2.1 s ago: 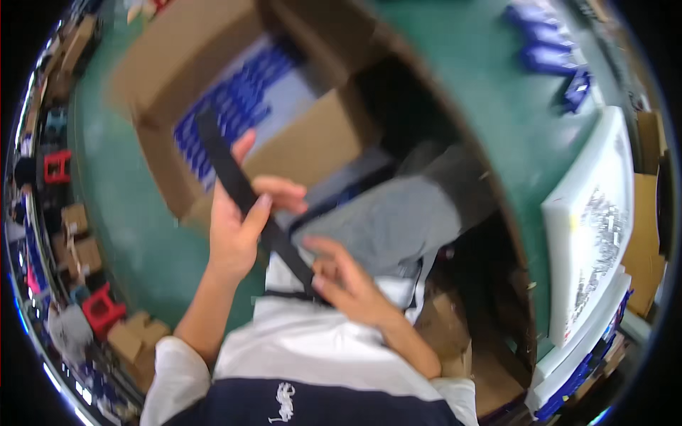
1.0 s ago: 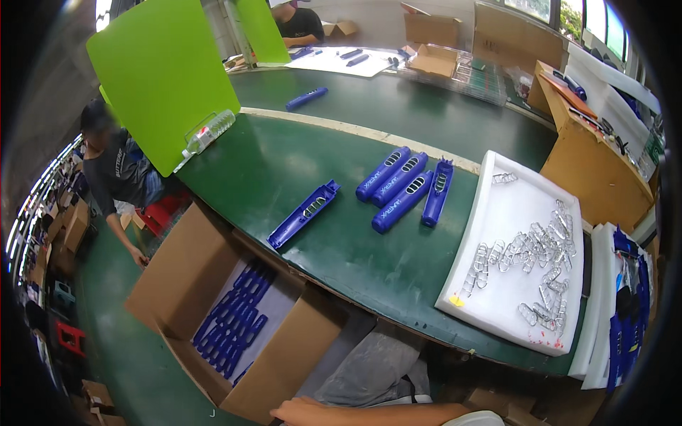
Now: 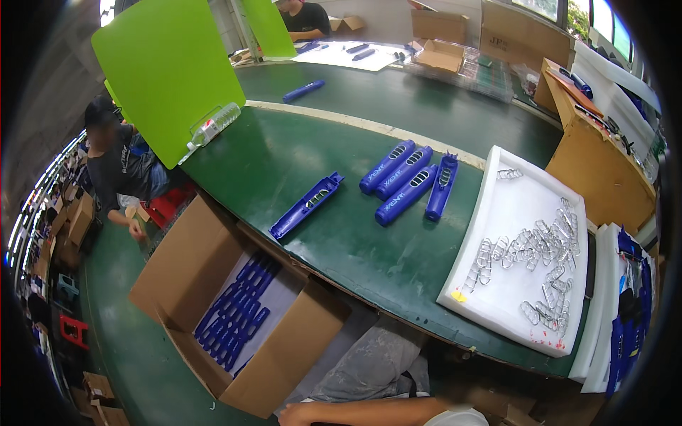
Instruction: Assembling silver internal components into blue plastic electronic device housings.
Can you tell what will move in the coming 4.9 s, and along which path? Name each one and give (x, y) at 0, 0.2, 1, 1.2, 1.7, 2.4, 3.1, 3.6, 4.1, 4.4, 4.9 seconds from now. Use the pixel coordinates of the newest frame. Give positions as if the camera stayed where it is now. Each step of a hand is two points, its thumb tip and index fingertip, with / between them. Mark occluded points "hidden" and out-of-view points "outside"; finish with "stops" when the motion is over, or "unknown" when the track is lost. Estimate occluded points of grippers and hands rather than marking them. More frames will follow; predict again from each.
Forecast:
left hand: outside outside/(292, 425) (284, 415)/(284, 410) (280, 409)/(280, 404) (274, 397)/(274, 392) (273, 385)/(274, 381) (277, 373)/(278, 369) (278, 366)/(279, 361) outside outside outside
right hand: outside outside (280, 425)/(278, 421) (280, 424)/(276, 419) (278, 421)/(274, 416) (278, 420)/(275, 414) (279, 419)/(277, 413) (279, 419)/(276, 413) (289, 407)/(284, 400) (290, 413)/(284, 407) outside

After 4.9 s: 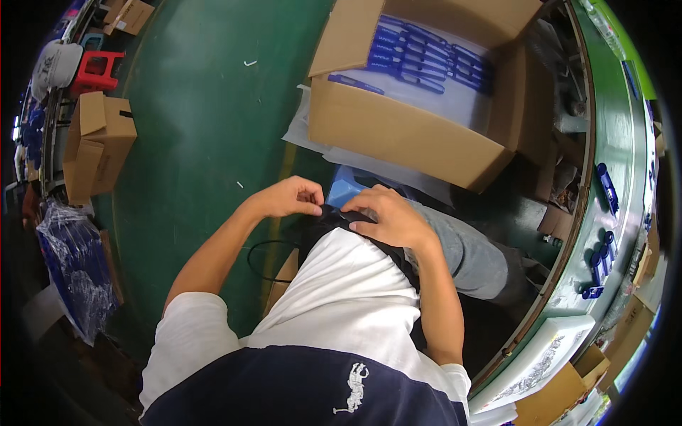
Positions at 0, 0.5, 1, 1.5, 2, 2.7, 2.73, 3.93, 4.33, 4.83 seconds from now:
blue plastic housing with silver insert: (593, 292) (593, 292) (593, 292) (593, 292) (593, 292) (601, 297) (603, 297) (636, 280) stops
left hand: (317, 215)/(320, 208) (329, 230)/(344, 209) (328, 217)/(333, 211) (330, 201)/(327, 199) (341, 197)/(335, 189) (376, 174)/(380, 168) (375, 173)/(378, 167) (346, 206)/(362, 198) (371, 179)/(381, 175) (392, 92)/(399, 83)
right hand: (355, 225)/(349, 210) (359, 220)/(355, 211) (337, 211)/(339, 209) (342, 206)/(342, 192) (326, 197)/(324, 176) (580, 288)/(579, 284) (577, 287)/(576, 283) (538, 330)/(548, 323) (471, 267)/(486, 255) (463, 254)/(474, 242)

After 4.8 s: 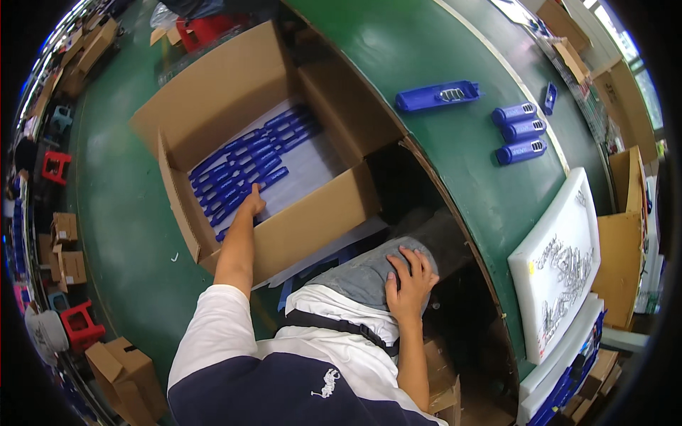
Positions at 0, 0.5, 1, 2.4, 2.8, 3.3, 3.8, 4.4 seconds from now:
blue plastic housing shell: (270, 179) (261, 196) (261, 167) (576, 165) (577, 173) hidden hidden hidden
silver oval button frame: hidden hidden hidden hidden (550, 244) (558, 231) stops
left hand: (259, 202)/(259, 188) (254, 200)/(249, 196) (250, 171)/(246, 175) (583, 154)/(581, 172) (583, 164)/(580, 180) (644, 310)/(652, 280) unknown
right hand: (391, 277)/(390, 260) (387, 270)/(386, 253) (383, 271)/(383, 256) (570, 225)/(577, 215) (545, 249)/(554, 243) (556, 232)/(562, 233) (561, 230)/(566, 234) (561, 230)/(565, 234)

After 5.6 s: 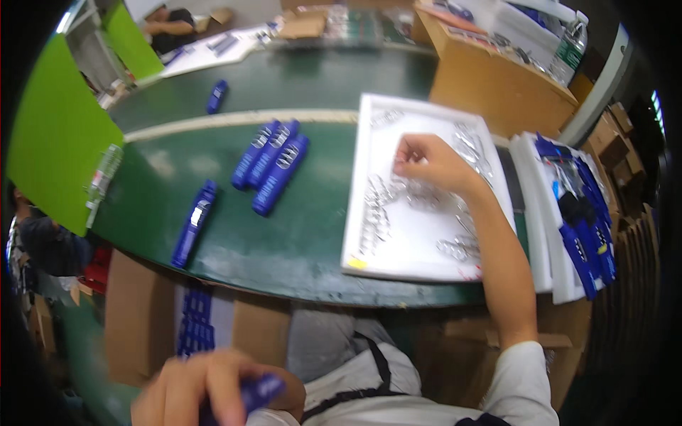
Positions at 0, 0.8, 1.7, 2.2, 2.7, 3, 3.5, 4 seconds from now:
blue plastic housing shell: (240, 400) (352, 122) (369, 128) (367, 125) (383, 126) (387, 127) (379, 127) (346, 126)
silver oval button frame: (400, 179) (389, 152) (390, 152) (400, 154) (416, 149) (416, 147) (423, 141) (387, 143)
left hand: outside/(93, 408) (346, 109)/(368, 112) (364, 122)/(385, 125) (353, 116)/(384, 119) (382, 126)/(397, 123) (392, 136)/(399, 116) (400, 153)/(380, 112) (374, 154)/(352, 112)
right hand: (397, 172)/(406, 167) (398, 143)/(401, 138) (395, 153)/(410, 150) (398, 162)/(394, 139) (420, 139)/(427, 130) (420, 135)/(426, 126) (427, 137)/(432, 132) (400, 140)/(410, 135)

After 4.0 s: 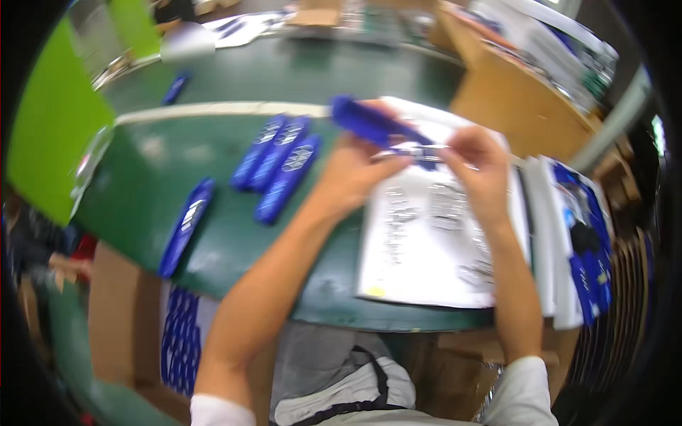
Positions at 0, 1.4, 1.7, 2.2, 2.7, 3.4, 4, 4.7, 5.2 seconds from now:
blue plastic housing shell: (382, 128) (397, 145) (392, 149) (391, 149) (387, 145) (390, 145) (396, 138) (405, 135) (405, 136)
silver oval button frame: (424, 152) (421, 156) (413, 155) (413, 161) (407, 154) (412, 153) (418, 146) (425, 138) (422, 136)
left hand: (410, 164)/(390, 113) (435, 175)/(420, 125) (422, 156)/(414, 138) (421, 160)/(416, 145) (415, 152)/(409, 133) (418, 157)/(410, 150) (404, 134)/(387, 112) (372, 124)/(364, 108) (388, 135)/(378, 115)
right hand: (438, 152)/(449, 148) (432, 162)/(452, 166) (424, 162)/(446, 148) (421, 170)/(440, 154) (418, 163)/(428, 147) (418, 167)/(417, 165) (425, 162)/(425, 158) (440, 152)/(442, 137) (442, 147)/(444, 134)

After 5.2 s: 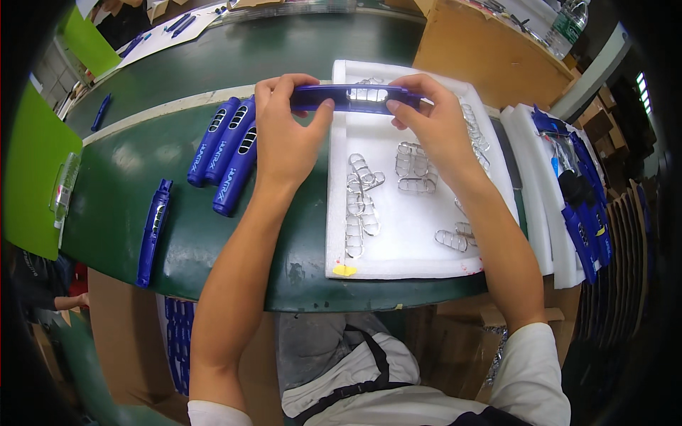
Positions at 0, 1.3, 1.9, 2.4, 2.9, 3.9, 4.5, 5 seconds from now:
blue plastic housing with silver insert: (153, 232) (153, 232) (153, 232) (153, 232) (153, 232) (153, 232) (156, 230) (187, 170)
blue plastic housing shell: (346, 99) (346, 100) (334, 95) (363, 92) (278, 50) stops
silver oval button frame: (367, 96) (346, 92) (350, 94) (383, 83) (280, 42) stops
left hand: (327, 101)/(314, 83) (288, 113)/(298, 90) (292, 104)/(291, 74) (325, 109)/(326, 85) (269, 46)/(272, 63) (254, 44)/(235, 36) (159, 262)/(142, 247) (143, 257)/(127, 254)
right hand: (390, 103)/(391, 90) (378, 121)/(378, 87) (373, 118)/(381, 79) (401, 100)/(403, 65) (368, 122)/(381, 90) (360, 142)/(366, 113) (400, 131)/(399, 109) (417, 108)/(418, 105)

